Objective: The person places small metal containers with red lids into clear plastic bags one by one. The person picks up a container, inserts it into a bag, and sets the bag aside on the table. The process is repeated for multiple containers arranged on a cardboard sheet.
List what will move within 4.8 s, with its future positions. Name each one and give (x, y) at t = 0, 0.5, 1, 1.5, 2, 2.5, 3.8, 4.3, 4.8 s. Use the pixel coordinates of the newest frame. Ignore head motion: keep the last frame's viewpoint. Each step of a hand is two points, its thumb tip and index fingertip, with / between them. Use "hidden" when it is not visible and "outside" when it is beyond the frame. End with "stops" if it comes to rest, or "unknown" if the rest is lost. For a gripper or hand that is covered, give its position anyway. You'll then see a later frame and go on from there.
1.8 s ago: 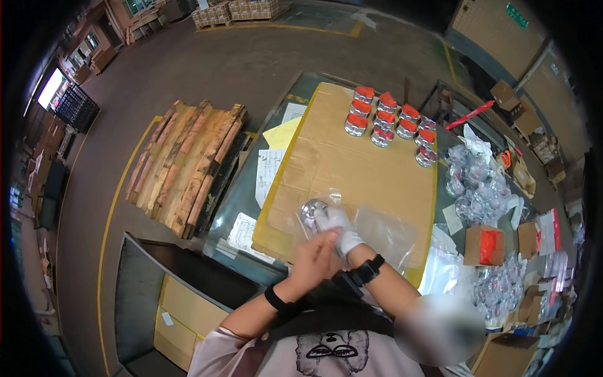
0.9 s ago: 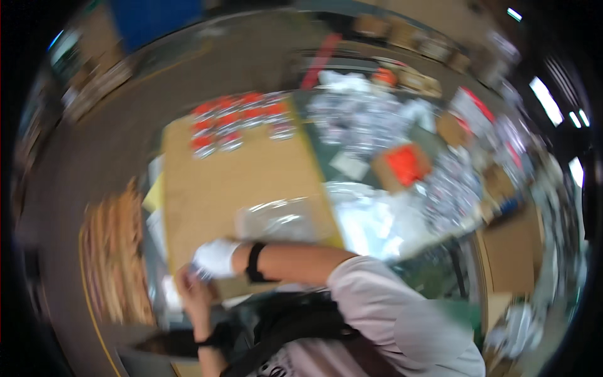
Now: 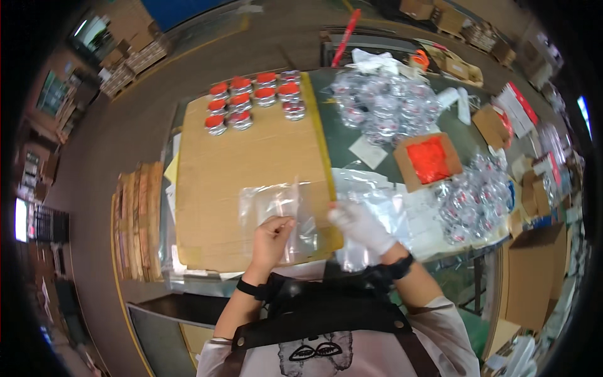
metal container with red top: (240, 120) (240, 120) (236, 139) (222, 217) (209, 230) (209, 230) hidden hidden hidden
metal container with red top: (294, 110) (294, 110) (294, 110) (294, 110) (294, 110) (294, 110) (294, 110) (291, 129) (227, 218)
clear plastic bag: (280, 215) (196, 223) (181, 201) (216, 220) (217, 227) (213, 230) hidden hidden hidden
clear plastic bag: hidden (270, 216) (270, 216) (270, 216) (270, 216) (270, 216) (229, 216) (204, 197) (211, 207)
left hand: (291, 223)/(290, 222) (180, 236)/(184, 232) (192, 220)/(195, 219) (230, 227)/(232, 215) (221, 242)/(219, 232) (220, 243)/(212, 232) (209, 223)/(211, 217) (214, 211)/(213, 204) (224, 216)/(227, 210)
right hand: (339, 212)/(337, 208) (204, 214)/(210, 211) (236, 141)/(241, 138) (230, 222)/(226, 211) (229, 235)/(231, 222) (219, 233)/(221, 231) (226, 189)/(238, 200) (292, 124)/(295, 126) (239, 228)/(239, 218)

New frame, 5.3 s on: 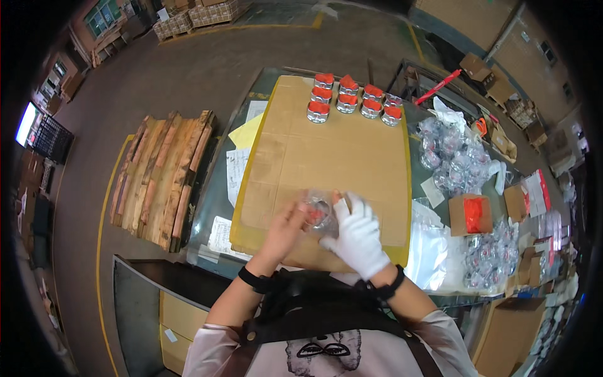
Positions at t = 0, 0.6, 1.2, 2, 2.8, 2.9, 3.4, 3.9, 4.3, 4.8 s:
metal container with red top: (318, 214) (308, 216) (497, 278) hidden hidden hidden hidden hidden hidden hidden
metal container with red top: (391, 115) (391, 115) (391, 115) (391, 115) (392, 116) (386, 118) (359, 210) (366, 212) (345, 215) (428, 243)
clear plastic bag: (318, 213) (306, 217) (493, 277) hidden hidden hidden hidden hidden hidden hidden
clear plastic bag: hidden hidden hidden (440, 258) (314, 135) (327, 164) (356, 180) (366, 211) (345, 215) (428, 241)
left hand: (305, 210)/(312, 211) (309, 231)/(306, 222) (353, 262)/(351, 251) (438, 262)/(434, 261) (320, 183)/(323, 176) (333, 189)/(336, 183) (361, 195)/(360, 191) (356, 216)/(353, 209) (340, 235)/(337, 222) (405, 231)/(402, 218)
right hand: (328, 220)/(337, 201) (310, 222)/(310, 220) (496, 275)/(495, 272) (451, 265)/(446, 259) (394, 120)/(393, 121) (388, 120)/(388, 122) (360, 217)/(363, 207) (369, 217)/(367, 204) (353, 225)/(352, 220) (435, 247)/(428, 240)

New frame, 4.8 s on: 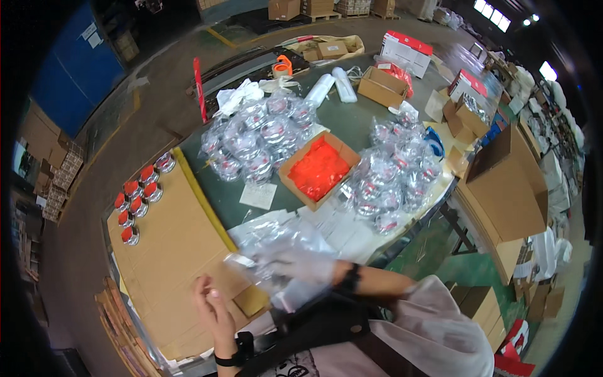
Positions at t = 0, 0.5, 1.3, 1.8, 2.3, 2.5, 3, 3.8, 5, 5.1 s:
metal container with red top: (264, 267) (410, 123) hidden hidden hidden hidden hidden hidden hidden hidden
metal container with red top: (152, 192) (152, 192) (152, 192) (152, 192) (152, 192) (152, 192) (152, 192) (152, 192) (211, 271) (216, 276)
clear plastic bag: (259, 267) (410, 123) hidden hidden hidden hidden hidden hidden hidden hidden
stack of clear plastic bags: hidden (294, 256) (305, 259) (303, 271) (291, 263) (302, 253) (289, 271) (184, 301) stops
clear plastic bag: hidden hidden hidden hidden hidden hidden hidden (193, 295) (226, 286) (231, 288)
left hand: (219, 289)/(211, 278) (303, 259)/(293, 259) (303, 247)/(294, 233) (293, 257)/(294, 247) (292, 248)/(289, 240) (290, 248)/(286, 241) (279, 268)/(276, 252) (203, 295)/(203, 296) (219, 272)/(223, 271) (218, 272)/(221, 271)
right hand: (271, 266)/(263, 262) (403, 119)/(403, 117) (329, 249)/(335, 240) (311, 254)/(312, 242) (284, 237)/(289, 236) (271, 256)/(280, 247) (270, 237)/(280, 239) (215, 290)/(221, 280) (223, 277)/(221, 267) (230, 281)/(228, 271)

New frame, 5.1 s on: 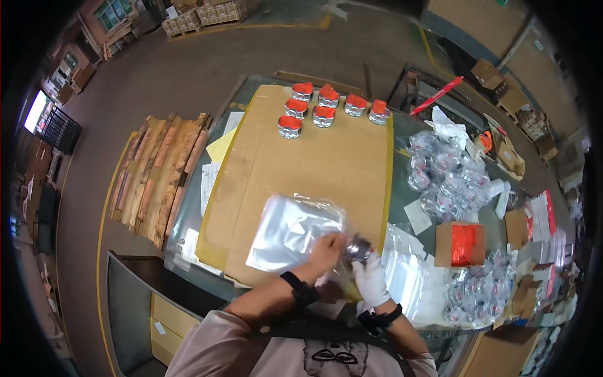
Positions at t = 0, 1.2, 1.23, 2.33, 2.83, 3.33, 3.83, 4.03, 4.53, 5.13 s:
metal container with red top: (357, 250) (347, 252) (341, 252) hidden hidden hidden hidden hidden hidden hidden
metal container with red top: (323, 116) (323, 116) (323, 116) (323, 116) (323, 116) (323, 116) (319, 116) (333, 127) (336, 263) (359, 267)
clear plastic bag: (341, 262) (341, 248) (335, 248) hidden hidden hidden hidden hidden hidden hidden
clear plastic bag: hidden hidden hidden (356, 183) (342, 155) (312, 131) (239, 127) (285, 162) (336, 250) (369, 273)
left hand: (347, 241)/(346, 241) (338, 269)/(341, 259) (338, 267)/(338, 258) (311, 234)/(300, 229) (338, 184)/(335, 178) (301, 162)/(302, 162) (233, 171)/(235, 164) (271, 196)/(273, 190) (335, 258)/(339, 248) (347, 277)/(347, 271)
right hand: (357, 261)/(364, 252) (351, 255)/(352, 253) (349, 255)/(351, 252) (403, 248)/(406, 237) (369, 189)/(366, 184) (319, 163)/(319, 165) (325, 119)/(327, 120) (337, 130)/(340, 133) (332, 260)/(341, 254) (361, 274)/(364, 262)

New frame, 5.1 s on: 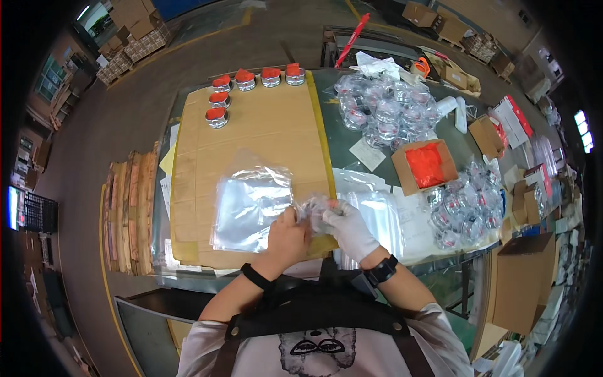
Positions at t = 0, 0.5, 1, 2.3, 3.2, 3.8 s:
metal container with red top: (316, 215) (311, 214) (458, 233) hidden hidden hidden
metal container with red top: (219, 100) (219, 100) (219, 100) (226, 140) (311, 213) (310, 210)
clear plastic bag: (316, 213) (321, 214) (461, 233) hidden hidden hidden
clear plastic bag: hidden hidden (256, 205) (253, 201) (312, 212) (303, 210)
left hand: (310, 230)/(308, 224) (307, 232)/(306, 216) (263, 204)/(255, 194) (259, 200)/(257, 201) (311, 226)/(308, 217) (302, 233)/(300, 220)
right hand: (323, 223)/(322, 211) (320, 216)/(320, 213) (452, 235)/(452, 233) (238, 153)/(239, 147) (322, 219)/(322, 212) (314, 217)/(313, 211)

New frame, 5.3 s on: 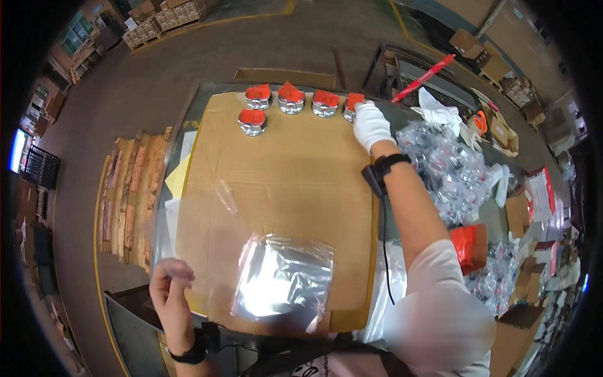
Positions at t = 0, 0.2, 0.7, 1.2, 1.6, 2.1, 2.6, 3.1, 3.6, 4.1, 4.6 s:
metal container with red top: (354, 108) (356, 114) (326, 280) (355, 314) (355, 301) (343, 289) (442, 304) hidden hidden hidden hidden
metal container with red top: (324, 104) (324, 104) (324, 104) (324, 104) (324, 104) (324, 104) (324, 104) (324, 104) (322, 103) (315, 254) (345, 304)
clear plastic bag: (196, 221) (215, 258) (314, 293) (347, 305) (354, 295) (340, 286) (440, 302) hidden hidden hidden hidden
clear plastic bag: hidden hidden hidden hidden hidden hidden (284, 281) (292, 290) (171, 244) (300, 288) (340, 302)
left hand: (185, 273)/(186, 273) (212, 271)/(213, 266) (318, 284)/(322, 273) (320, 292)/(333, 285) (340, 304)/(336, 298) (341, 307)/(337, 296) (290, 288)/(284, 279) (291, 289)/(283, 285) (159, 283)/(164, 277) (302, 266)/(305, 267) (329, 299)/(335, 292)
right hand: (358, 113)/(358, 113) (358, 119)/(360, 116) (322, 290)/(331, 281) (354, 313)/(372, 294) (365, 314)/(365, 300) (350, 294)/(351, 291) (429, 303)/(432, 303) (313, 301)/(316, 294) (322, 112)/(325, 110) (316, 263)/(322, 241) (345, 313)/(340, 301)

